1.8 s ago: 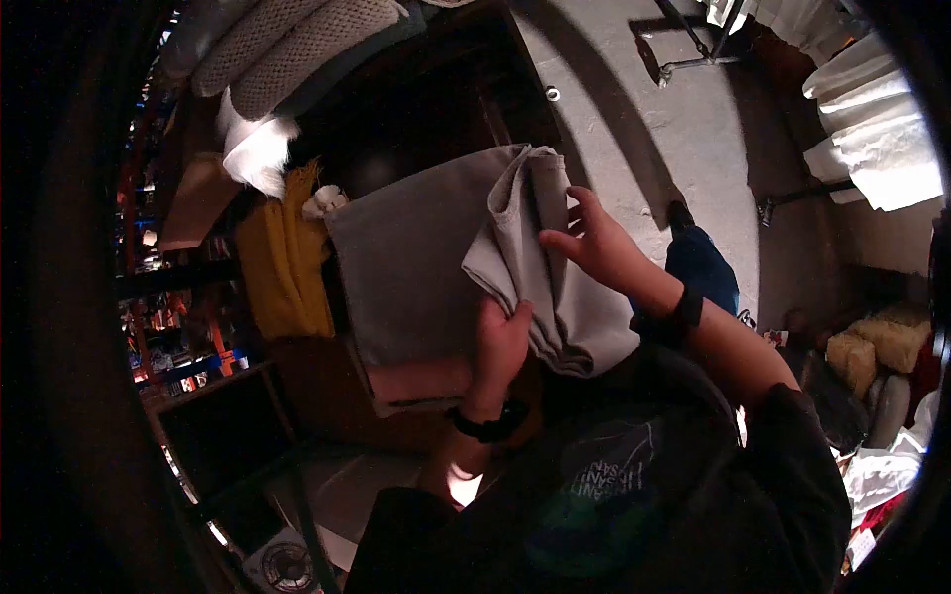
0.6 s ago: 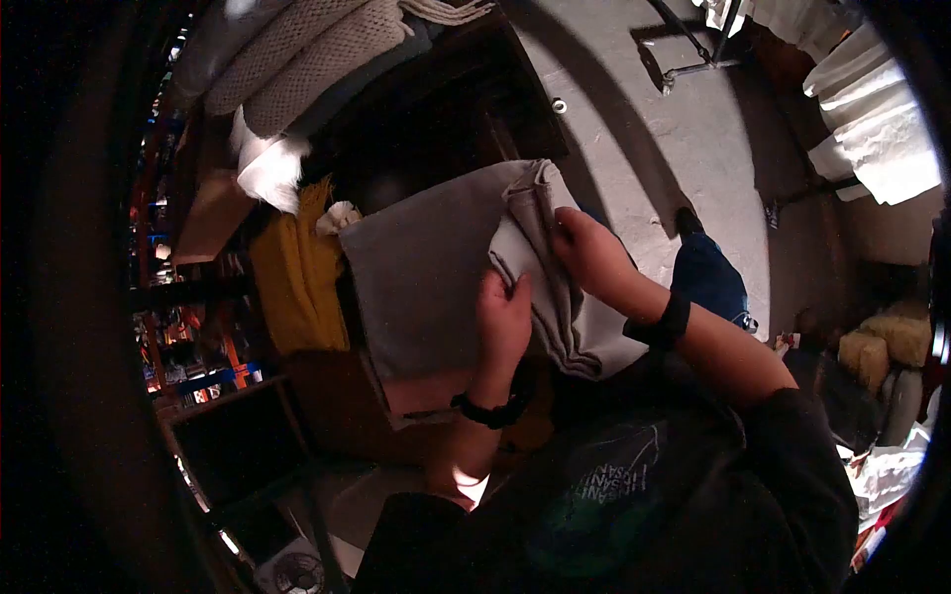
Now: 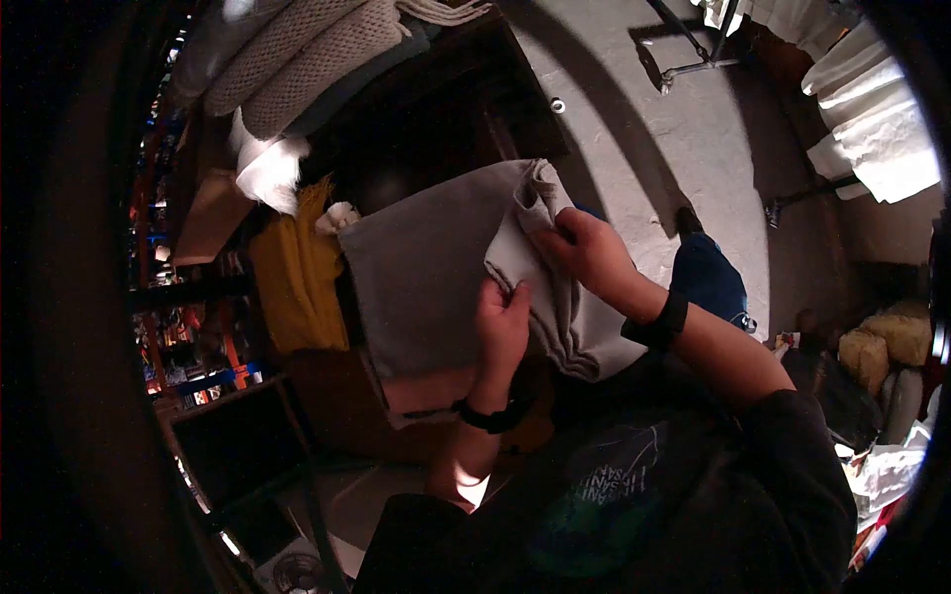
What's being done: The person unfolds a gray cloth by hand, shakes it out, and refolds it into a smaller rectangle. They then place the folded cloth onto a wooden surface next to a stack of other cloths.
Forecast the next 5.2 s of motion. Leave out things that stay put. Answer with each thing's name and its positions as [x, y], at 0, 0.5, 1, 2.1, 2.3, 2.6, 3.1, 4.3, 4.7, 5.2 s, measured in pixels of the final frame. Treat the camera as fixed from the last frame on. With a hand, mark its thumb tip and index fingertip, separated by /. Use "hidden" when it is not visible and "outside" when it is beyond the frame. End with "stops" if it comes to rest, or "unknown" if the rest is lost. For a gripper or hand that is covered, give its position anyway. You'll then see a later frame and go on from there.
gray cloth: [475, 267] [462, 260] [464, 264] [535, 254] [638, 260] [805, 230] [801, 250] [650, 291] [725, 287] [826, 341]
left hand: [527, 286]/[515, 261] [508, 271]/[514, 263] [510, 268]/[516, 275] [500, 268]/[497, 251] [425, 210]/[422, 191] [319, 78]/[318, 47] [493, 207]/[487, 181] [512, 309]/[511, 291] [522, 260]/[521, 244] [586, 271]/[575, 266]
right hand: [544, 238]/[559, 237] [545, 290]/[546, 276] [529, 265]/[534, 250] [653, 201]/[638, 201] [801, 192]/[786, 174] unknown

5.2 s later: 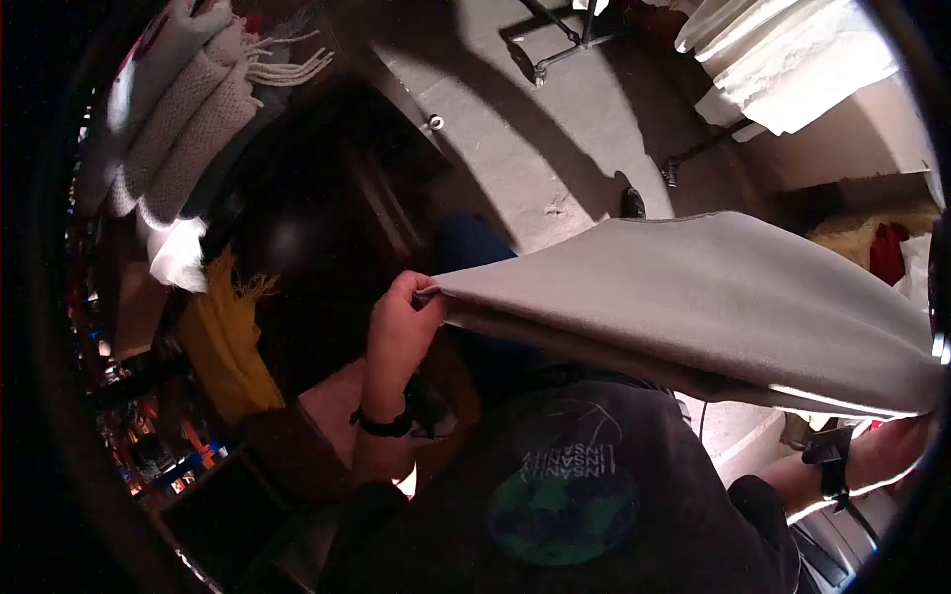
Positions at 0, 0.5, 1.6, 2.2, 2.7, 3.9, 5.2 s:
gray cloth: [698, 304] [697, 321] [469, 315] [476, 366] [503, 337] [627, 347] [640, 145]
left hand: [442, 293]/[434, 289] [438, 326]/[459, 301] [223, 497]/[220, 486] [284, 547]/[275, 538] [256, 504]/[261, 500] [571, 343]/[575, 276] [166, 208]/[163, 165]

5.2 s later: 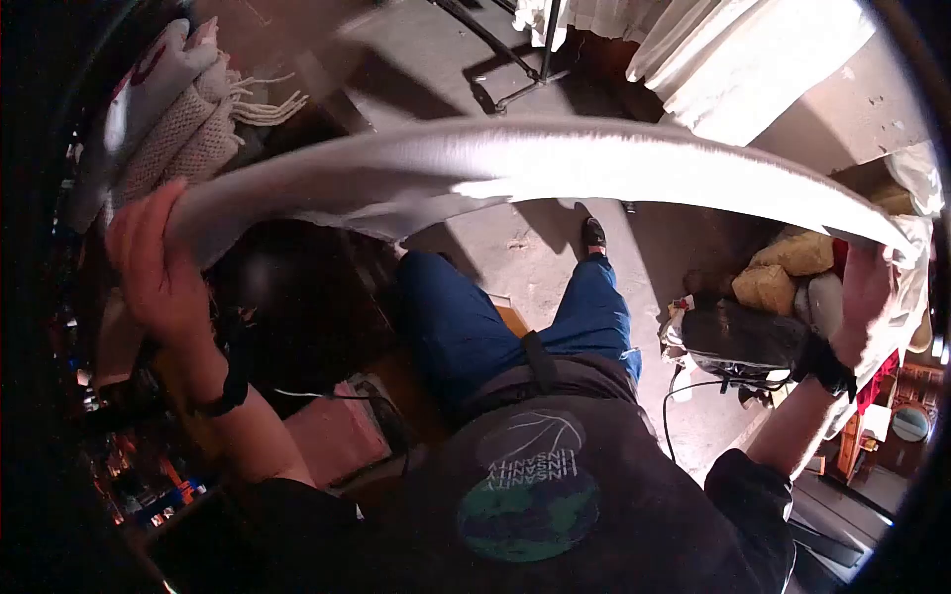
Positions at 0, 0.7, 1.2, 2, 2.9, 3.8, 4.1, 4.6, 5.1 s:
gray cloth: [538, 163] [507, 370] [496, 299] [454, 271] [456, 263] [541, 306] [547, 283] [478, 119] [450, 282]
left hand: [174, 221]/[174, 183] [343, 500]/[371, 490] [312, 365]/[313, 361] [466, 291]/[477, 269] [459, 302]/[461, 262] [539, 416]/[573, 376] [480, 360]/[515, 322] [326, 167]/[344, 123] [308, 396]/[332, 372]
right hand: [862, 234]/[875, 217] [828, 307]/[816, 305] [835, 218]/[831, 202] [513, 339]/[484, 285] [485, 372]/[460, 323] [520, 227]/[498, 197] [569, 149]/[551, 153] [661, 41]/[633, 29] [689, 291]/[677, 262]

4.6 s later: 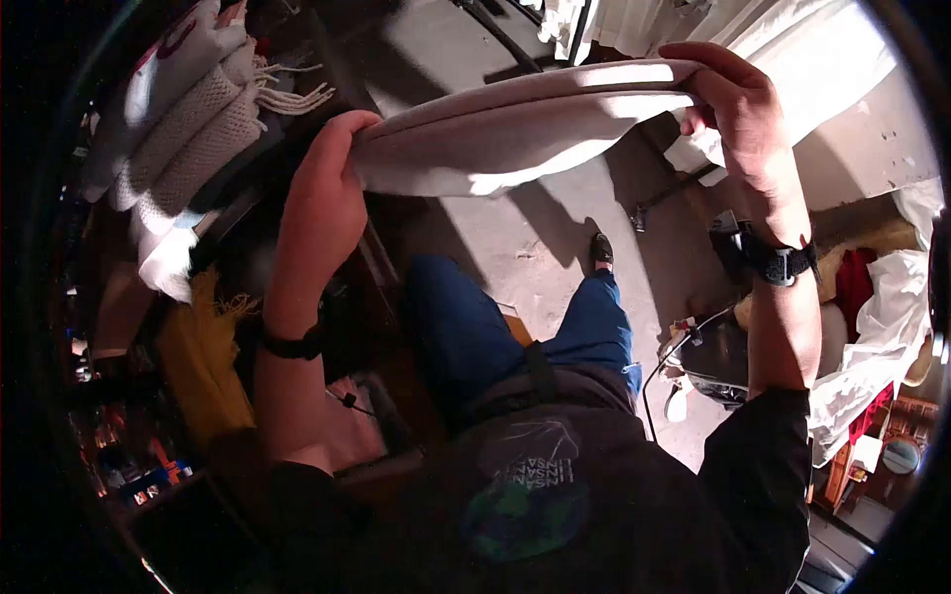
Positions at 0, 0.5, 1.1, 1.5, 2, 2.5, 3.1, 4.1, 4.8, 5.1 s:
gray cloth: [513, 131] [476, 289] [461, 381] [432, 362] [551, 258] [371, 238] [492, 261] [415, 344] [379, 418] [357, 300]
left hand: [354, 163]/[377, 121] [319, 392]/[347, 369] [350, 497]/[379, 477] [334, 453]/[364, 428] [391, 394]/[401, 312] [341, 420]/[306, 346] [443, 254]/[466, 200] [201, 506]/[196, 477] [182, 485]/[177, 467] [184, 337]/[158, 339]
right hand: [693, 71]/[667, 57] [702, 315]/[692, 286] [659, 473]/[604, 445] [631, 375]/[596, 370] [729, 98]/[718, 73] [382, 148]/[388, 108] [541, 269]/[533, 195] [624, 244]/[619, 226] [633, 283]/[634, 246] [429, 174]/[436, 145]

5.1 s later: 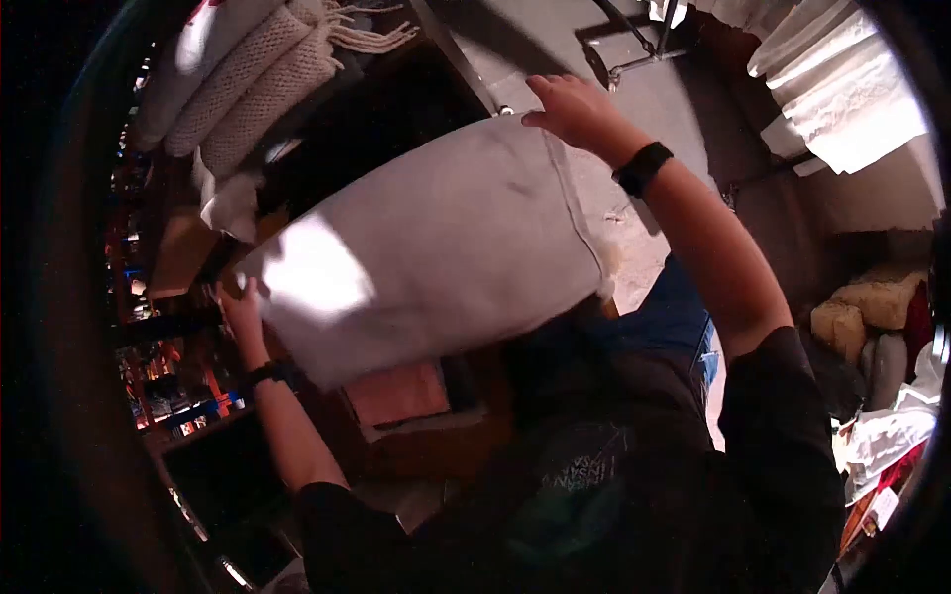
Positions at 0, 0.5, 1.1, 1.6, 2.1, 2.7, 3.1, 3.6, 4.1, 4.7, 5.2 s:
gray cloth: [438, 249] [434, 245] [425, 255] [436, 246] [446, 249] [441, 245] [441, 245] [424, 251] [429, 248] [440, 246] [478, 227]
left hand: [245, 279]/[218, 281] [353, 334]/[336, 333] [339, 369]/[343, 369] [335, 359]/[336, 355] [415, 322]/[396, 298] [491, 307]/[498, 282] [499, 324]/[509, 302] [497, 327]/[506, 301] [498, 324]/[504, 305] [392, 306]/[364, 293] [409, 311]/[379, 296]
right hand: [528, 120]/[536, 89] [579, 231]/[580, 239] [562, 223]/[567, 235] [576, 229]/[573, 232] [581, 244]/[576, 241] [586, 274]/[576, 250] [601, 271]/[591, 266] [564, 228]/[565, 234] [572, 224]/[566, 235] [580, 224]/[576, 222] [622, 172]/[614, 148]

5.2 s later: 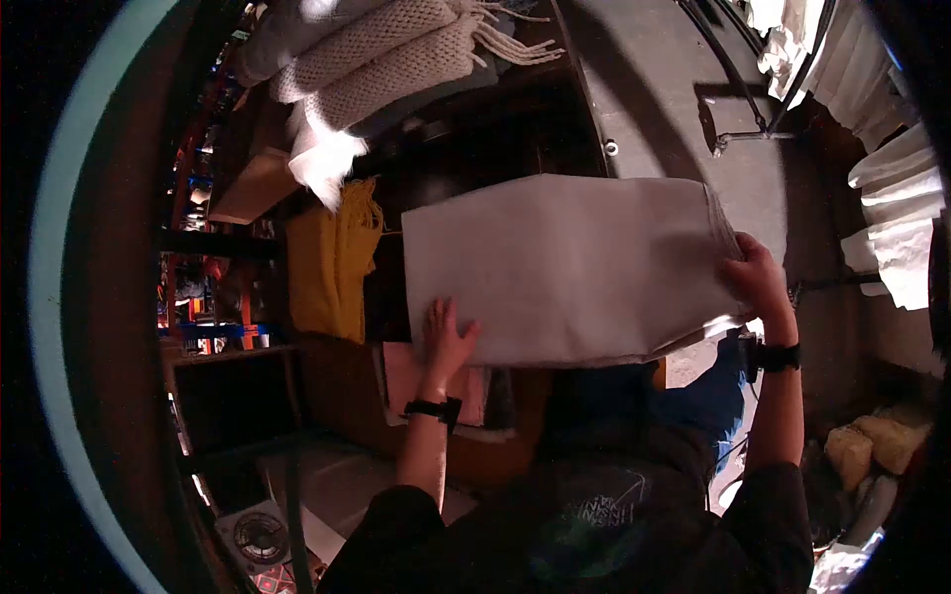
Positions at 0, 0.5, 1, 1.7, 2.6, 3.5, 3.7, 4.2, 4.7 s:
gray cloth: [572, 272] [525, 263] [520, 271] [522, 274] [503, 277] [489, 284] [488, 286] [486, 284] [478, 280]
left hand: [476, 324]/[450, 300] [473, 292]/[494, 293] [505, 305]/[503, 292] [520, 334]/[517, 319] [441, 330]/[433, 323] [432, 345]/[424, 328] [430, 347]/[418, 325] [409, 288]/[410, 289] [411, 236]/[387, 231]
right hand: [722, 267]/[719, 238] [488, 365]/[479, 323] [532, 372]/[521, 343] [533, 428]/[519, 420] [617, 336]/[610, 334] [640, 329]/[635, 330] [641, 331]/[635, 333] [639, 326]/[635, 329] [670, 324]/[664, 326]

